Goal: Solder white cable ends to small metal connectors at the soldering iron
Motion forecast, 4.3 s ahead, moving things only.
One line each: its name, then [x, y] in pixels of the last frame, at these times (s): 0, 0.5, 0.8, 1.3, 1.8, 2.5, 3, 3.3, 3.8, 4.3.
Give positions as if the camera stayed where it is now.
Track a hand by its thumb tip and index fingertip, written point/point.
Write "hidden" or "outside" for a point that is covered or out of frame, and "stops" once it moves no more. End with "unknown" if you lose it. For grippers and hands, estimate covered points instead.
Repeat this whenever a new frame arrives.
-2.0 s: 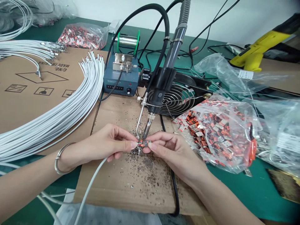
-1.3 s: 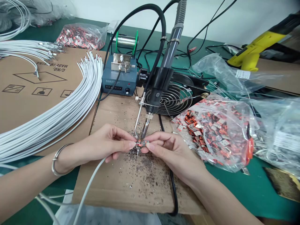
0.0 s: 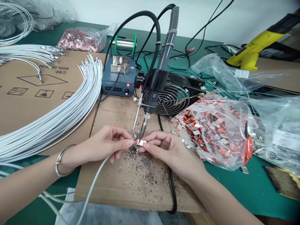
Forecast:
white cable: [94, 181] [92, 182] [91, 182] [91, 182] [92, 180] [91, 183] [88, 192] [90, 192] [92, 190] [93, 189]
small orange and silver connector: [141, 142] [141, 144] [141, 144] [141, 144] [142, 144] [141, 145] [139, 157] [142, 150] [141, 145] [143, 145]
left hand: [136, 143]/[133, 147] [136, 144]/[134, 149] [136, 145]/[136, 149] [136, 146]/[136, 150] [137, 146]/[136, 151] [136, 148]/[134, 151] [136, 153]/[129, 160] [137, 152]/[134, 155] [136, 145]/[135, 151] [136, 145]/[135, 151]
right hand: [142, 144]/[140, 144] [143, 145]/[140, 143] [142, 144]/[140, 142] [144, 144]/[141, 141] [145, 144]/[142, 142] [142, 145]/[140, 143] [141, 155]/[136, 153] [141, 153]/[138, 149] [141, 147]/[141, 143] [145, 148]/[143, 143]

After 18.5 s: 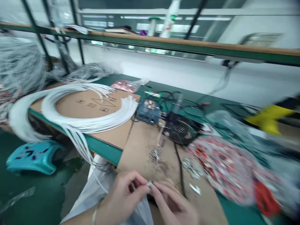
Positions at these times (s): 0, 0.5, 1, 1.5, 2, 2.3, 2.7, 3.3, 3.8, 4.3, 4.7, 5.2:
white cable: [146, 186] [147, 182] [147, 179] [159, 184] [159, 188] [161, 189] [161, 188] [161, 184] [159, 187] [139, 174] [138, 163] [136, 155]
small orange and silver connector: hidden hidden hidden hidden hidden hidden hidden hidden hidden hidden [212, 175] [212, 166]
left hand: [152, 191]/[148, 193] [113, 138]/[118, 139] [158, 183]/[147, 184] [168, 190]/[156, 186] [159, 186]/[155, 196] [160, 186]/[157, 199] [167, 189]/[162, 195] [165, 187]/[158, 191] [159, 189]/[155, 194] [149, 164]/[141, 167] [150, 155]/[144, 157] [160, 152]/[151, 152]

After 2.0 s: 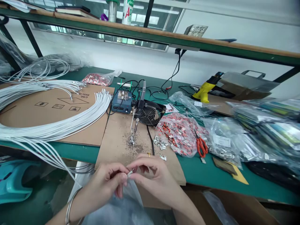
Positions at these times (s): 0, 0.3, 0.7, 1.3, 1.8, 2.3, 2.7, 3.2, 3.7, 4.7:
white cable: [128, 175] [130, 176] [130, 174] [130, 170] [129, 174] [110, 168] [111, 157] [108, 149] [107, 155] [108, 153]
small orange and silver connector: hidden hidden hidden hidden hidden hidden [172, 145] [171, 138] [139, 137] [137, 135]
left hand: [127, 173]/[126, 183] [129, 173]/[129, 185] [133, 174]/[132, 180] [133, 172]/[129, 178] [130, 175]/[128, 181] [118, 155]/[113, 160] [121, 145]/[117, 149] [131, 140]/[124, 142] [133, 138]/[132, 140] [133, 136]/[133, 140]
right hand: [130, 175]/[128, 169] [129, 176]/[135, 177] [146, 160]/[149, 164] [132, 165]/[135, 173] [133, 170]/[135, 176] [177, 145]/[175, 145] [177, 148]/[178, 148] [172, 140]/[169, 137] [138, 135]/[139, 137] [136, 134]/[137, 136]

